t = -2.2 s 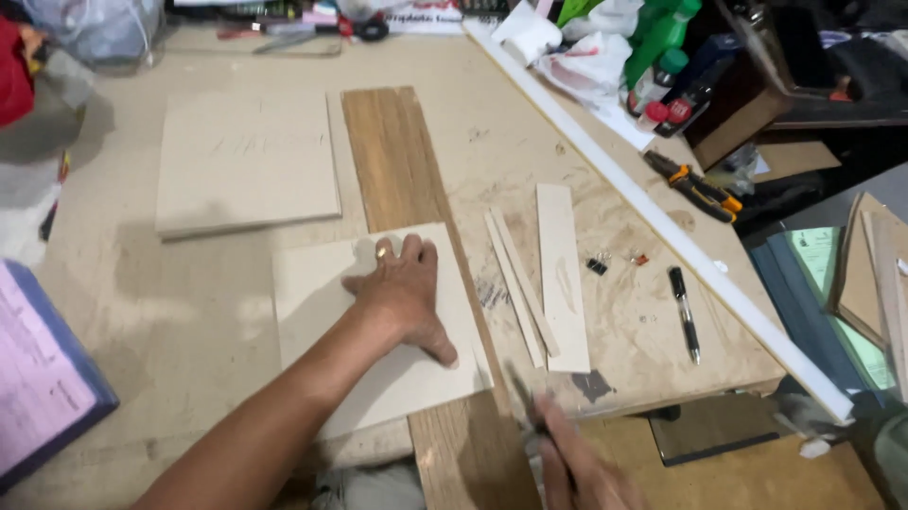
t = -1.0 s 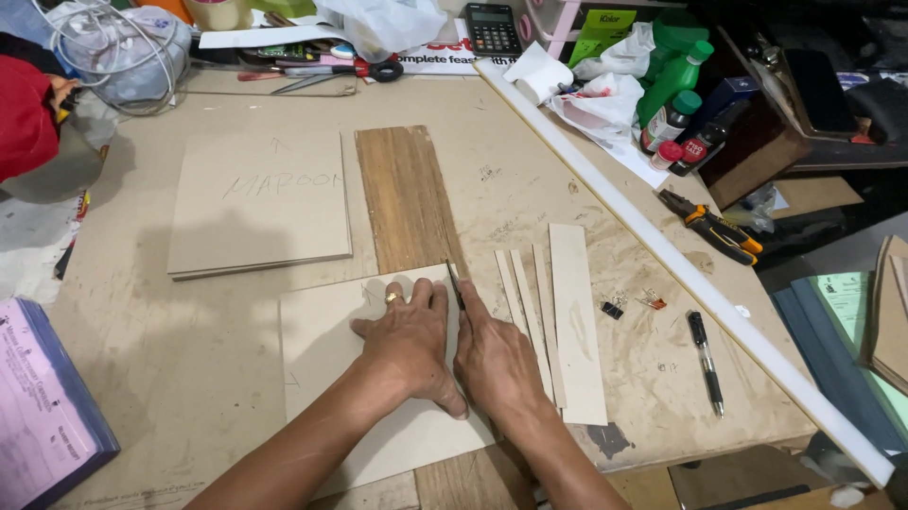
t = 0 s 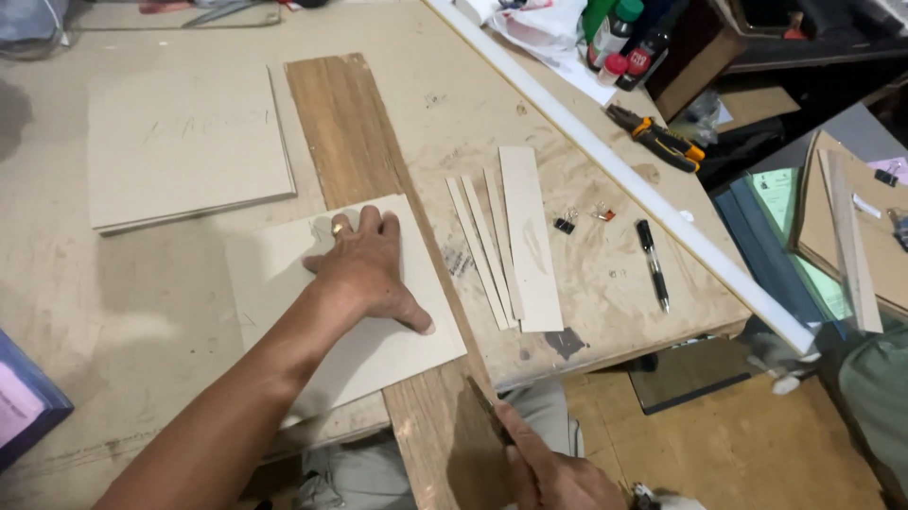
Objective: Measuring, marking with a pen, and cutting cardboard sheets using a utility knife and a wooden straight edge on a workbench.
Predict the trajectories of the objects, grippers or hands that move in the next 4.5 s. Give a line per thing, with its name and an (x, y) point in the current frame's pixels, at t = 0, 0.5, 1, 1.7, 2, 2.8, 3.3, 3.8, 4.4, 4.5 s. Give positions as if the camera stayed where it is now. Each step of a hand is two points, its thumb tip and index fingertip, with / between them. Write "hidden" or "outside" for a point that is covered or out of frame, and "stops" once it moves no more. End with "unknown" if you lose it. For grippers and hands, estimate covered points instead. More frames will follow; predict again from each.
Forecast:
utility knife: (491, 402) (418, 204) (384, 185) (514, 345) (561, 349) (595, 334) (515, 382) stops
square cardboard sheet with arrow mark: (340, 309) (347, 310) (338, 309) (338, 308) (347, 309) (341, 327) (266, 303) (406, 322) (428, 319) (426, 320)
left hand: (431, 331)/(394, 231) (415, 340)/(390, 227) (407, 338)/(388, 228) (423, 342)/(389, 220) (413, 337)/(390, 235) (334, 257)/(315, 244) (117, 294)/(133, 247) (235, 337)/(229, 314) (191, 190)/(52, 160) (178, 180)/(81, 170)
right hand: (512, 453)/(507, 392) (435, 251)/(428, 216) (414, 235)/(406, 207) (521, 357)/(519, 308) (556, 342)/(555, 300) (601, 300)/(612, 281) (566, 334)/(599, 289) (465, 356)/(458, 327) (484, 340)/(479, 322) (484, 339)/(477, 320)

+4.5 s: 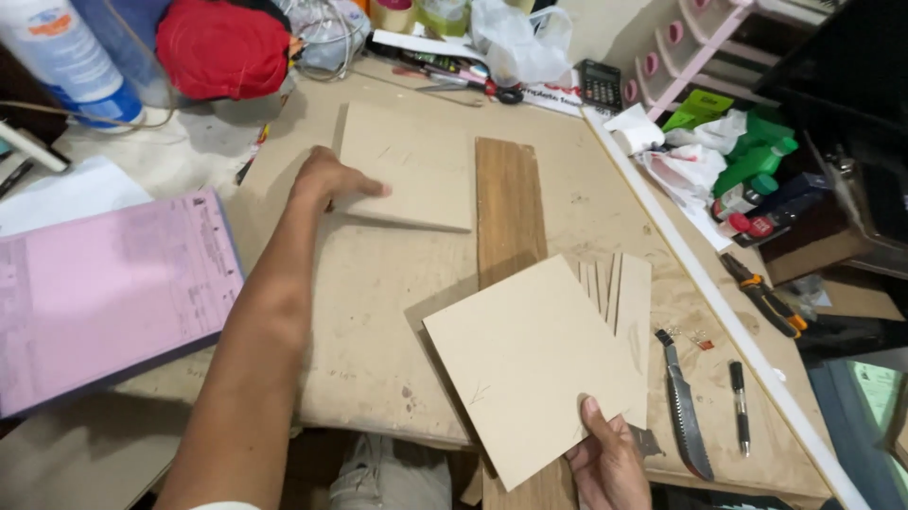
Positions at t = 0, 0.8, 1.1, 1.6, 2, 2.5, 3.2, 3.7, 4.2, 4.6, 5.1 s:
square cardboard sheet with arrow mark: (533, 366) (402, 273) (400, 283) (394, 286) (385, 291) (377, 278) (392, 292) (433, 278) (399, 315) (396, 319) (407, 321)
stack of cardboard sheets: (406, 166) (410, 232) (408, 251) (400, 251) (389, 253) (382, 241) (397, 254) (447, 242) (408, 284) (406, 287) (417, 289)
left hand: (391, 187)/(323, 156) (331, 315)/(305, 263) (343, 301)/(277, 242) (313, 259)/(280, 213) (254, 221)/(252, 175) (325, 266)/(270, 223) (333, 285)/(307, 248) (313, 297)/(313, 275) (319, 310)/(283, 259) (304, 314)/(269, 262) (315, 318)/(287, 266)
right hand: (585, 400)/(577, 383) (467, 273)/(477, 233) (460, 285)/(466, 247) (460, 270)/(460, 247) (459, 280)/(495, 246) (459, 273)/(458, 247) (455, 300)/(455, 261) (493, 329)/(503, 318) (462, 339)/(492, 336) (451, 343)/(473, 331) (461, 343)/(483, 314)

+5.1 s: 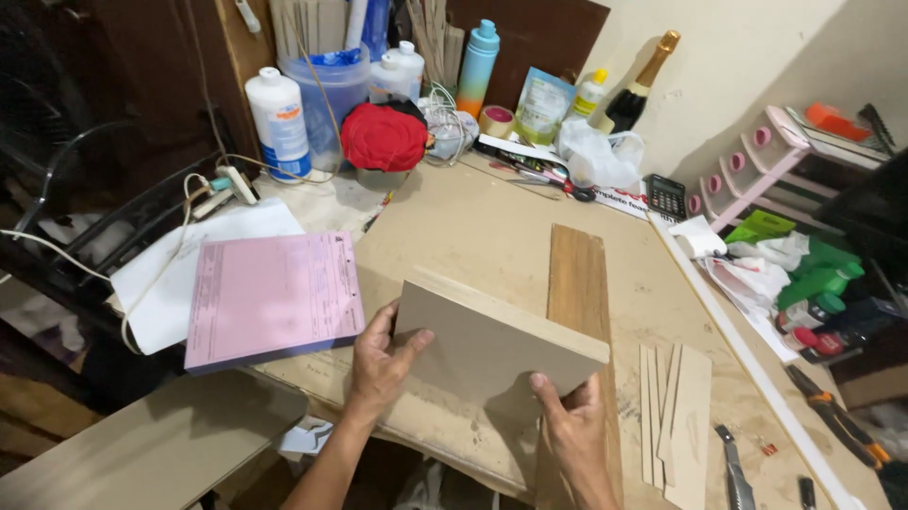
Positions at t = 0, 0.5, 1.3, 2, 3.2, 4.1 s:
black pen: (807, 494) (807, 494) (807, 494) (807, 494) (699, 400) (569, 353)
square cardboard sheet with arrow mark: (494, 354) (496, 348) (501, 370) (460, 423) (452, 394) (459, 396)
stack of cardboard sheets: (501, 333) (503, 326) (501, 370) (460, 423) (452, 394) (459, 396)
left hand: (428, 335)/(406, 296) (428, 340)/(402, 301) (432, 401)/(426, 362) (420, 485)/(429, 463) outside/(432, 426) (439, 506)/(428, 427)
right hand: (538, 379)/(555, 364) (539, 378)/(545, 372) (642, 404)/(595, 374) (523, 356)/(517, 343) (679, 457)/(690, 420) (526, 375)/(521, 369)

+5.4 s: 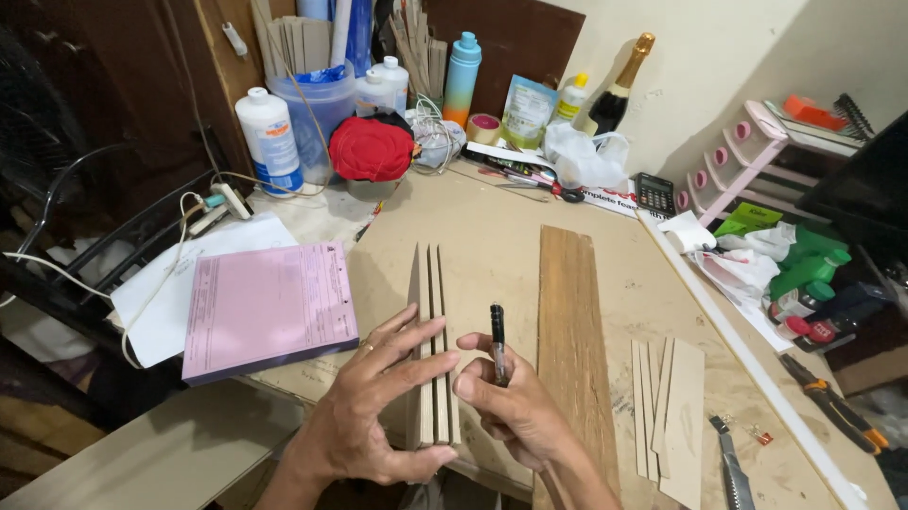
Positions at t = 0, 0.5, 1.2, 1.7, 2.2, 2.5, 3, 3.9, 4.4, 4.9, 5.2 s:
black pen: (498, 350) (505, 338) (568, 352) (637, 379) (595, 346) (516, 302) (500, 326) (501, 319) (668, 365) (589, 349) (505, 304)
right hand: (461, 381)/(460, 339) (470, 375)/(470, 340) (548, 391)/(544, 363) (615, 383)/(594, 402) (578, 351)/(562, 366) (505, 308)/(486, 315) (463, 364)/(467, 318) (458, 366)/(463, 324) (655, 370)/(627, 380) (575, 352)/(560, 363) (503, 311)/(484, 318)

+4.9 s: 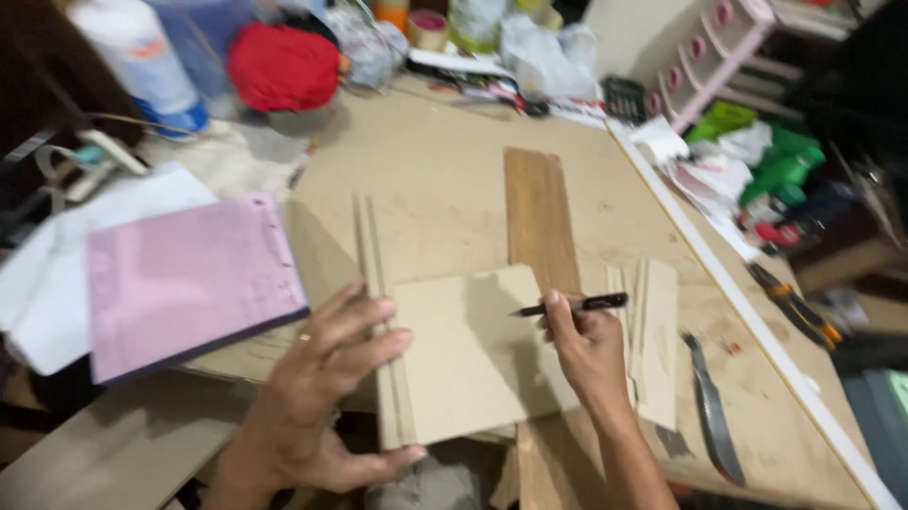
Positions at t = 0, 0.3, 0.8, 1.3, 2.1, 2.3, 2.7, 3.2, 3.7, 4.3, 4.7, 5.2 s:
black pen: (572, 306) (473, 278) (458, 319) (458, 322) (566, 320) (575, 307) (503, 258) (461, 291) (623, 322) (514, 295) (503, 271) (432, 304)
stack of cardboard sheets: (386, 323) (360, 348) (337, 349) (350, 345) (393, 307) (381, 313) (317, 350) (384, 330) (461, 346) stops
left hand: (420, 448)/(402, 340) (420, 450)/(406, 341) (424, 455)/(393, 339) (417, 450)/(394, 340) (411, 446)/(390, 341) (413, 447)/(391, 343) (405, 450)/(391, 342) (418, 453)/(385, 330) (405, 453)/(385, 337) (411, 453)/(396, 340) (402, 456)/(392, 339) (399, 459)/(385, 338)
right hand: (551, 297)/(535, 308) (469, 266)/(447, 276) (415, 333)/(418, 291) (417, 334)/(419, 293) (561, 315)/(555, 326) (570, 296)/(556, 303) (504, 253)/(483, 262) (427, 313)/(428, 277) (619, 311)/(593, 329) (517, 283)/(495, 295) (493, 246)/(473, 264) (398, 309)/(398, 273)

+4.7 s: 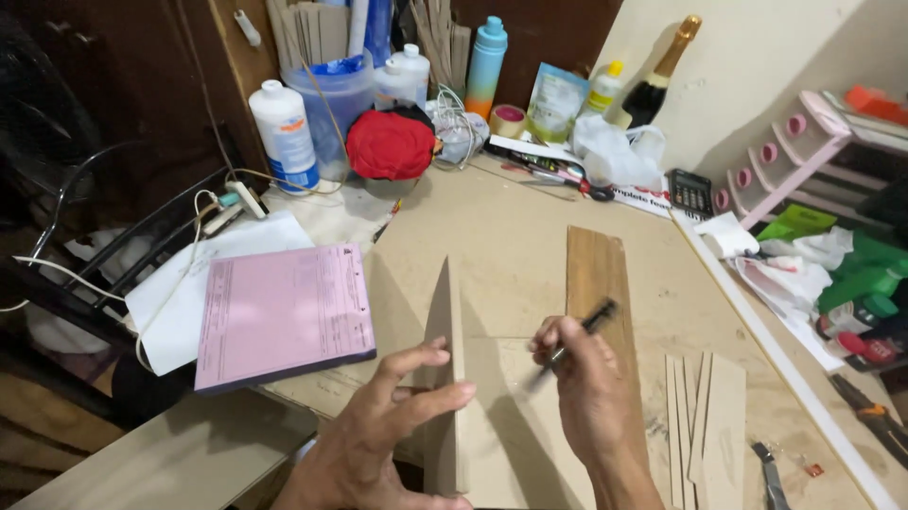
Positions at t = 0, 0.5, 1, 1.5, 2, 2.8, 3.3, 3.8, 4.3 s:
black pen: (570, 346) (501, 368) (585, 372) (638, 410) (540, 357) (490, 361) (601, 375) (634, 397) (624, 393)
left hand: outside/(468, 395) outside/(464, 392) outside/(450, 397) outside/(445, 392) outside/(467, 392) (447, 505)/(452, 386) outside/(437, 390) (442, 508)/(441, 384) (451, 507)/(446, 386)
right hand: (563, 322)/(542, 336) (472, 368)/(471, 334) (561, 381)/(561, 371) (630, 399)/(614, 430) (548, 343)/(518, 354) (452, 351)/(459, 329) (572, 376)/(573, 364) (632, 387)/(622, 425) (634, 378)/(606, 397)

